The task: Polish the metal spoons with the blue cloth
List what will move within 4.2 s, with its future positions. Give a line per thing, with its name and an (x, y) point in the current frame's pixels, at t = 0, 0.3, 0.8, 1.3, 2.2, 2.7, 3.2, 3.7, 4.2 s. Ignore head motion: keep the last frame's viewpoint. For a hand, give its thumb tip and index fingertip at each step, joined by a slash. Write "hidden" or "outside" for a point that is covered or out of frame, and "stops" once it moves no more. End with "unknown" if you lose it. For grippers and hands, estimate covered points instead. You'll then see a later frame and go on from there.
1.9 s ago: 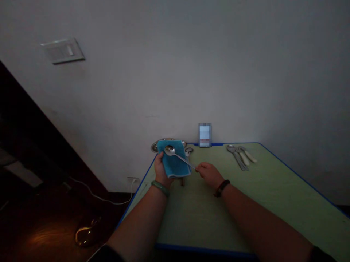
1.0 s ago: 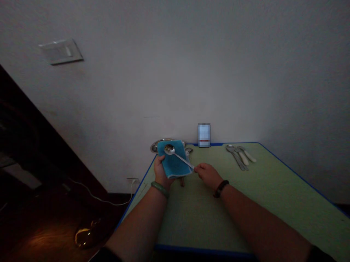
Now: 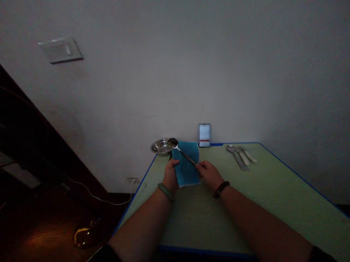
long metal spoon: (183, 153) (183, 152) (184, 150) (183, 150) (181, 155) (178, 157) stops
left hand: (180, 161)/(189, 153) (182, 162)/(190, 155) (186, 164)/(195, 156) (183, 164)/(194, 156) (179, 160)/(186, 153) (175, 159)/(184, 155) stops
right hand: (197, 165)/(199, 170) (197, 164)/(199, 168) (197, 162)/(200, 167) (197, 162)/(200, 167) (193, 168)/(197, 172) (193, 168)/(192, 174) (191, 170)/(192, 173) (191, 171)/(192, 174) (191, 171)/(194, 175)

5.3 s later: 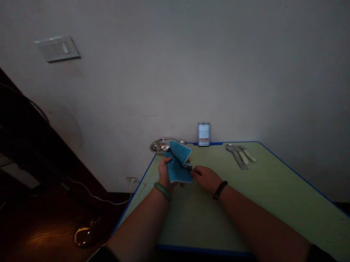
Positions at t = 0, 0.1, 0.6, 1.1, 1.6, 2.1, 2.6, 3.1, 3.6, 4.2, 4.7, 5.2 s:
blue cloth: (179, 162) (180, 162) (185, 162) (185, 162) (182, 161) (186, 164) (187, 164) (184, 163) (179, 160) (176, 158) (173, 158) (171, 158)
long metal spoon: (176, 156) (178, 155) (180, 152) (181, 151) (180, 153) (182, 150) (183, 149) (182, 151) (179, 152) (180, 152) (180, 153) (178, 156)
left hand: (172, 157)/(182, 153) (174, 158)/(183, 153) (179, 161)/(188, 151) (179, 161)/(189, 151) (174, 159)/(183, 152) (181, 162)/(191, 154) (182, 163)/(192, 154) (179, 160)/(188, 151) (172, 157)/(181, 152) (167, 155)/(175, 149) (164, 155)/(170, 147) (163, 154)/(169, 148)
right hand: (191, 172)/(195, 178) (192, 172)/(194, 178) (193, 168)/(195, 175) (194, 165)/(195, 171) (194, 166)/(196, 173) (194, 164)/(196, 171) (193, 165)/(194, 172) (193, 166)/(195, 173) (193, 168)/(195, 175) (197, 163)/(197, 170) (200, 159)/(197, 159) (199, 160)/(197, 158)

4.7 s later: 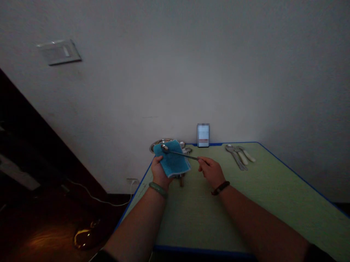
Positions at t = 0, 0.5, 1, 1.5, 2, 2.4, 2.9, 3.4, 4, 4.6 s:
left hand: (164, 156)/(169, 148) (162, 155)/(168, 149) (161, 155)/(168, 148) (163, 155)/(171, 148) (167, 157)/(175, 152) (166, 156)/(174, 151) (161, 155)/(169, 148) (162, 154)/(171, 147) (168, 157)/(178, 152) (157, 152)/(168, 147)
right hand: (200, 160)/(196, 160) (198, 161)/(196, 159) (194, 167)/(192, 168) (193, 168)/(192, 173) (194, 167)/(193, 172) (195, 166)/(194, 170) (198, 162)/(198, 164) (198, 162)/(199, 163) (195, 166)/(196, 169) (193, 169)/(192, 174)

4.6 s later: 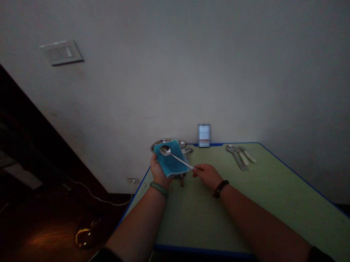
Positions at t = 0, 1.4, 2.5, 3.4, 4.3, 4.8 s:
left hand: (157, 152)/(169, 147) (159, 154)/(166, 148) (167, 157)/(175, 154) (163, 157)/(170, 152) (166, 157)/(173, 150) (163, 156)/(170, 149)
right hand: (193, 169)/(193, 174) (194, 168)/(198, 176) (190, 173)/(195, 180) (191, 175)/(196, 183) stops

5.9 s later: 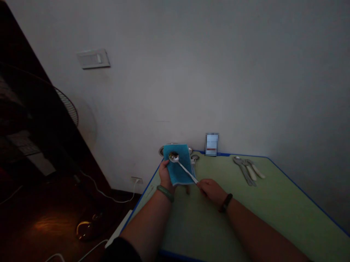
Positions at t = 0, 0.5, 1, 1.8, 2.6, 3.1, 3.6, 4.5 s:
blue cloth: (178, 164) (180, 165) (179, 165) (178, 164) (183, 163) (187, 163) (185, 161) (189, 165)
right hand: (197, 183)/(202, 192) (197, 183)/(201, 193) (198, 182)/(203, 192) (197, 181)/(203, 191) (197, 179)/(201, 189) (197, 181)/(200, 189) (196, 182)/(195, 187) (197, 181)/(196, 185)

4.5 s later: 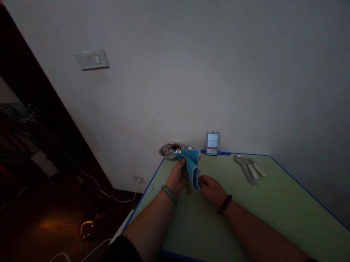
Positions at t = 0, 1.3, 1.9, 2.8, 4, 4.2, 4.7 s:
blue cloth: (190, 164) (195, 172) (199, 188) (201, 193) (200, 191) (200, 188) (197, 171)
long metal spoon: (188, 162) (194, 158) (206, 166) (209, 169) (226, 163) (227, 164) (209, 170)
left hand: (187, 159)/(187, 158) (193, 163)/(194, 160) (202, 174)/(204, 172) (205, 179)/(206, 180) (204, 178)/(206, 178) (201, 174)/(203, 173) (190, 162)/(194, 159)
right hand: (198, 180)/(197, 185) (206, 173)/(205, 171) (207, 171)/(204, 168) (207, 170)/(205, 171) (224, 161)/(222, 164) (226, 161)/(224, 162) (208, 168)/(205, 168)

